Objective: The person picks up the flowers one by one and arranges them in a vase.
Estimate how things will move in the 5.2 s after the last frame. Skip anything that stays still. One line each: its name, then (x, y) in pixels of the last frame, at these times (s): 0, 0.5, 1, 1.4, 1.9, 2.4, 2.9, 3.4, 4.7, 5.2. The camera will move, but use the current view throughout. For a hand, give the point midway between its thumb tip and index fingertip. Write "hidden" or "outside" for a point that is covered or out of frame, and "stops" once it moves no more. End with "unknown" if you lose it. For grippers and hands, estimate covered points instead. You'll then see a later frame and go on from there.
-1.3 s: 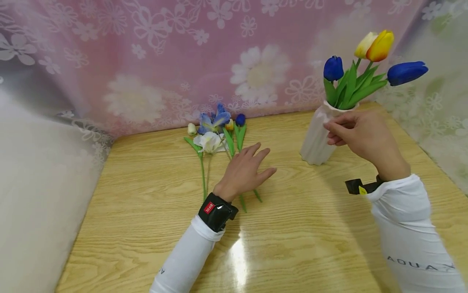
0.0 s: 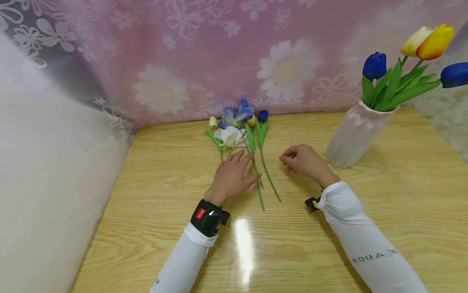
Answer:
blue tulip: (261, 145) (261, 145) (260, 145) (260, 145) (266, 141) (281, 116) (313, 86) (395, 48) (463, 28) (392, 67)
right hand: (283, 159) (269, 159) (265, 162) (264, 160) (270, 153) (285, 140) (314, 125) (374, 99) (442, 59) (416, 77)

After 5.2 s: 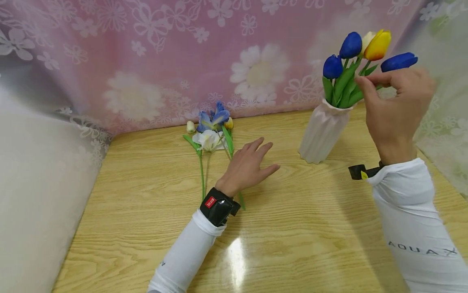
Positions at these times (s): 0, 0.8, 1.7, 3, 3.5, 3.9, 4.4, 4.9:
cream-yellow tulip: (230, 146) (230, 146) (230, 146) (239, 142) (257, 114) (287, 82) (345, 49) (405, 28)
left hand: (279, 155) (247, 159) (218, 165) (221, 165) (235, 163) (251, 160) (270, 157) (278, 153)
right hand: (365, 77) (285, 129) (237, 159) (246, 152) (265, 136) (290, 118) (336, 89) (394, 44)

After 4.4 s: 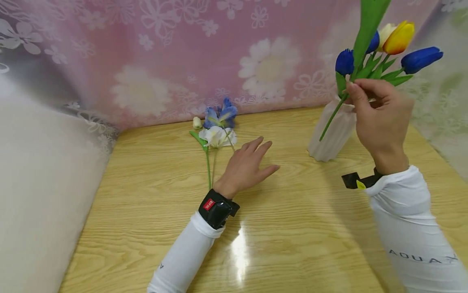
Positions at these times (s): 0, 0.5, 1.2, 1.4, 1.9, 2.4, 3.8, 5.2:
cream-yellow tulip: (365, 41) (433, 17) (446, 21) (426, 21) (371, 44) (354, 66) stops
left hand: (278, 154) (287, 151) (285, 155) (284, 156) (282, 157) (273, 158) (226, 162) (214, 169)
right hand: (352, 85) (419, 36) (421, 42) (403, 51) (370, 82) (340, 116) (259, 148) (236, 151)

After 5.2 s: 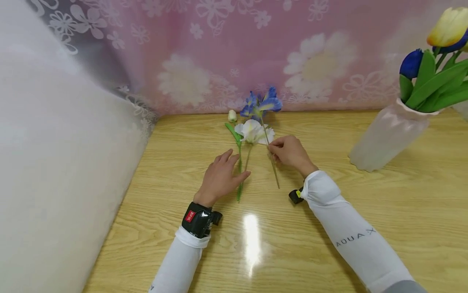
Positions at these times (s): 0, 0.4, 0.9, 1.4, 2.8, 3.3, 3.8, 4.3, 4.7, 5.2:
blue iris: (261, 110) (273, 91) (317, 67) (387, 38) outside outside outside stops
right hand: (271, 148) (283, 137) (317, 124) (364, 108) outside outside (419, 115) (370, 132) (344, 139) (307, 146)

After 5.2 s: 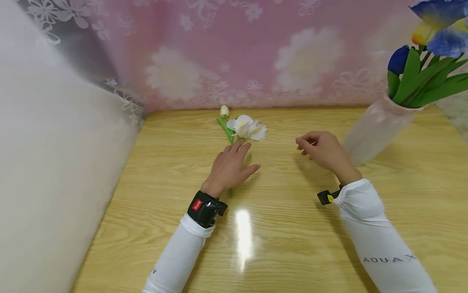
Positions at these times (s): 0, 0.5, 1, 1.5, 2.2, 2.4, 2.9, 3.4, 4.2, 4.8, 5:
white iris: (246, 130) (246, 130) (246, 130) (245, 131) (254, 117) (266, 114) (303, 98) (380, 57) outside outside outside
left hand: (257, 154) (245, 155) (233, 159) unknown
right hand: (298, 142) (271, 148) (247, 155) (240, 159) (254, 145) (264, 142) (297, 133) (354, 108) (462, 67) outside (461, 59)

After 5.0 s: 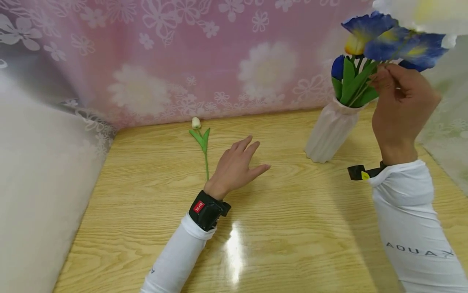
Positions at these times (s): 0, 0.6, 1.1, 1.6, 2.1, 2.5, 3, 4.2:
white iris: (424, 18) (386, 41) stops
left hand: (267, 155) (264, 158) (256, 159) (237, 161) (216, 166) (203, 168) (189, 173) (184, 176)
right hand: (382, 67) (352, 106) (326, 121) (292, 135) (263, 148) (239, 155) (212, 162) (211, 168)

